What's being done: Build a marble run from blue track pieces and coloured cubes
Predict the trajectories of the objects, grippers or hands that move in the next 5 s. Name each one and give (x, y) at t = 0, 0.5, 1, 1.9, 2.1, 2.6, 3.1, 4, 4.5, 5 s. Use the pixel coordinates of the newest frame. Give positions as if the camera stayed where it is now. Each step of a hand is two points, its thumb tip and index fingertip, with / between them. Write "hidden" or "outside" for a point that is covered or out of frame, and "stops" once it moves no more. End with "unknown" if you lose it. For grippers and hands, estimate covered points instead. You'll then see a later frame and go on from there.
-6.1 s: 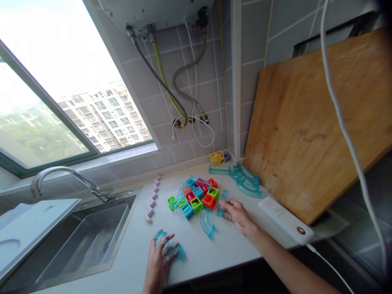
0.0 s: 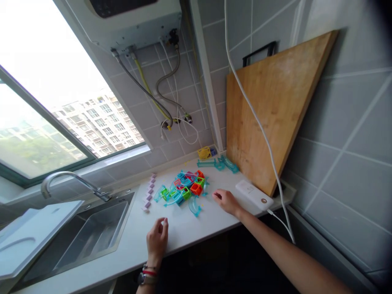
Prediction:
curved blue track piece: (229, 164) (229, 164) (227, 163) (194, 185) (190, 182) (187, 183) (187, 183) (187, 183) hidden hidden
curved blue track piece: (220, 165) (220, 165) (220, 165) (220, 165) (220, 165) (215, 171) (202, 179) (194, 199) stops
left hand: (167, 219)/(167, 219) (169, 224)/(170, 230) (168, 224)/(170, 230) (169, 223)/(170, 231) (169, 223)/(171, 231) (169, 223)/(170, 231) (169, 224)/(171, 230) (173, 225)/(174, 232) (194, 238)/(191, 243) (185, 233)/(184, 236)
right hand: (214, 195)/(212, 199) (214, 176)/(214, 173) (215, 169)/(217, 167) (196, 190)/(194, 188) (199, 184)/(196, 178) (215, 176)/(215, 174) (204, 181)/(207, 181) (202, 203)/(202, 201) (209, 193)/(212, 195) (212, 187)/(213, 187)

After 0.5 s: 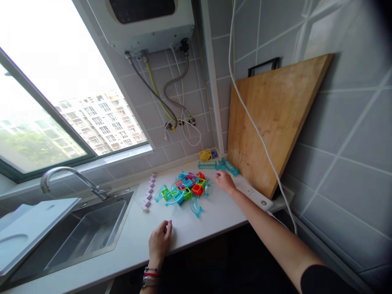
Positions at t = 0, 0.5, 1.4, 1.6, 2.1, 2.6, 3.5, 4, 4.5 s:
curved blue track piece: (230, 167) (229, 166) (197, 186) (193, 183) (189, 184) (189, 184) (189, 184) hidden hidden
curved blue track piece: (223, 167) (223, 167) (223, 167) (223, 167) (217, 173) (205, 180) (197, 200) stops
left hand: (171, 224)/(171, 230) (170, 223)/(171, 230) (171, 223)/(172, 231) (171, 223)/(172, 231) (171, 223)/(172, 232) (171, 223)/(173, 230) (175, 225)/(175, 232) (197, 237)/(194, 242) (188, 233)/(186, 236)
right hand: (216, 178)/(216, 176) (216, 172)/(219, 170) (199, 191)/(196, 189) (201, 186)/(199, 179) (217, 179)/(216, 177) (207, 182)/(209, 183) (205, 203)/(204, 202) (212, 194)/(215, 196) (215, 188)/(216, 188)

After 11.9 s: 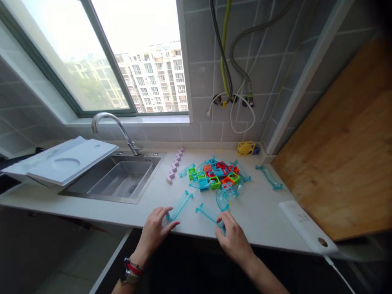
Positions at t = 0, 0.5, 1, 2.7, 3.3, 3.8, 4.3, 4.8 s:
straight blue track piece: (179, 206) (185, 196) (184, 197) (185, 195) (183, 191) (181, 192) (180, 189) (179, 188)
straight blue track piece: (210, 217) (206, 215) (201, 201) (203, 205) stops
left hand: (177, 222)/(173, 210) (183, 208)/(181, 205) (182, 207)/(180, 202) (184, 206)/(180, 204) (179, 202)/(178, 192) (174, 200)/(178, 192) (172, 198)/(178, 192) (172, 198)/(173, 193)
right hand: (220, 226)/(218, 225) (213, 228)/(207, 220) (208, 217)/(203, 205) (247, 273)/(238, 267) (237, 264)/(228, 262) (233, 259)/(228, 258) (237, 252)/(231, 250) (267, 181)/(269, 175)

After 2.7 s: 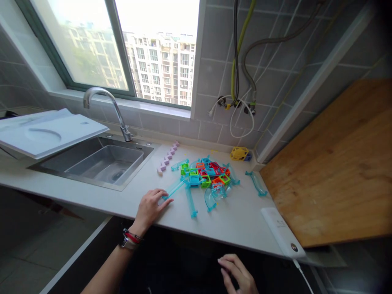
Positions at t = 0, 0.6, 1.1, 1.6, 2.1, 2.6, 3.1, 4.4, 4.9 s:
straight blue track piece: (174, 189) (172, 185) (171, 185) (170, 183) (169, 181) (170, 181) (170, 181) hidden (170, 182)
wavy blue track piece: (256, 184) (256, 184) (256, 184) (256, 184) (254, 181) (248, 177) (234, 174) stops
dark blue cube: (248, 157) (248, 157) (248, 157) (248, 157) (248, 157) (248, 157) (248, 157) (248, 157) (233, 176)
yellow cube block: (239, 154) (239, 154) (239, 154) (239, 154) (239, 154) (239, 154) (239, 154) (242, 153) (232, 176)
left hand: (172, 200)/(168, 198) (167, 195)/(168, 186) (163, 193)/(168, 185) (160, 190)/(168, 185) (161, 190)/(163, 185) (161, 190)/(162, 187) (161, 189)/(162, 186) (245, 156)/(243, 148) (237, 176)/(233, 168)
right hand: (224, 271)/(216, 265) (216, 262)/(208, 259) (213, 257)/(208, 255) (217, 250)/(212, 247) (255, 187)/(257, 183) (248, 185)/(249, 184) (237, 177)/(236, 175) (243, 176)/(234, 183) (255, 179)/(245, 169)

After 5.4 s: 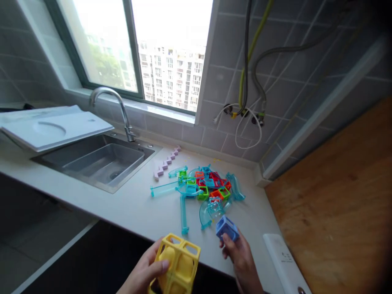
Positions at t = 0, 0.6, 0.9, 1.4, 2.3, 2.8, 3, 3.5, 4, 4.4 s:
dark blue cube: (227, 229) (234, 215) stops
yellow cube block: (175, 265) (171, 254) (182, 258) (152, 226) (156, 223) (160, 217) (160, 218) (167, 206) (168, 202) (173, 198)
yellow cube: hidden hidden hidden (245, 185) (219, 194) stops
yellow cube: hidden hidden hidden (240, 206) (242, 182) (242, 210) (240, 206) stops
left hand: (169, 260)/(177, 244) (166, 243)/(169, 235) (178, 244)/(178, 232) (155, 224)/(151, 207) (156, 223)/(156, 205) (164, 216)/(162, 199) (164, 217)/(161, 200) (170, 209)/(168, 192) (170, 204)/(169, 190) (162, 220)/(173, 191)
right hand: (224, 234)/(221, 233) (217, 236)/(218, 217) (193, 257)/(197, 226) (239, 189)/(251, 173) (238, 169)/(240, 170) (240, 199)/(242, 199) (247, 196)/(249, 186) (246, 236)/(241, 231) (241, 237)/(236, 233) (240, 237)/(235, 234)

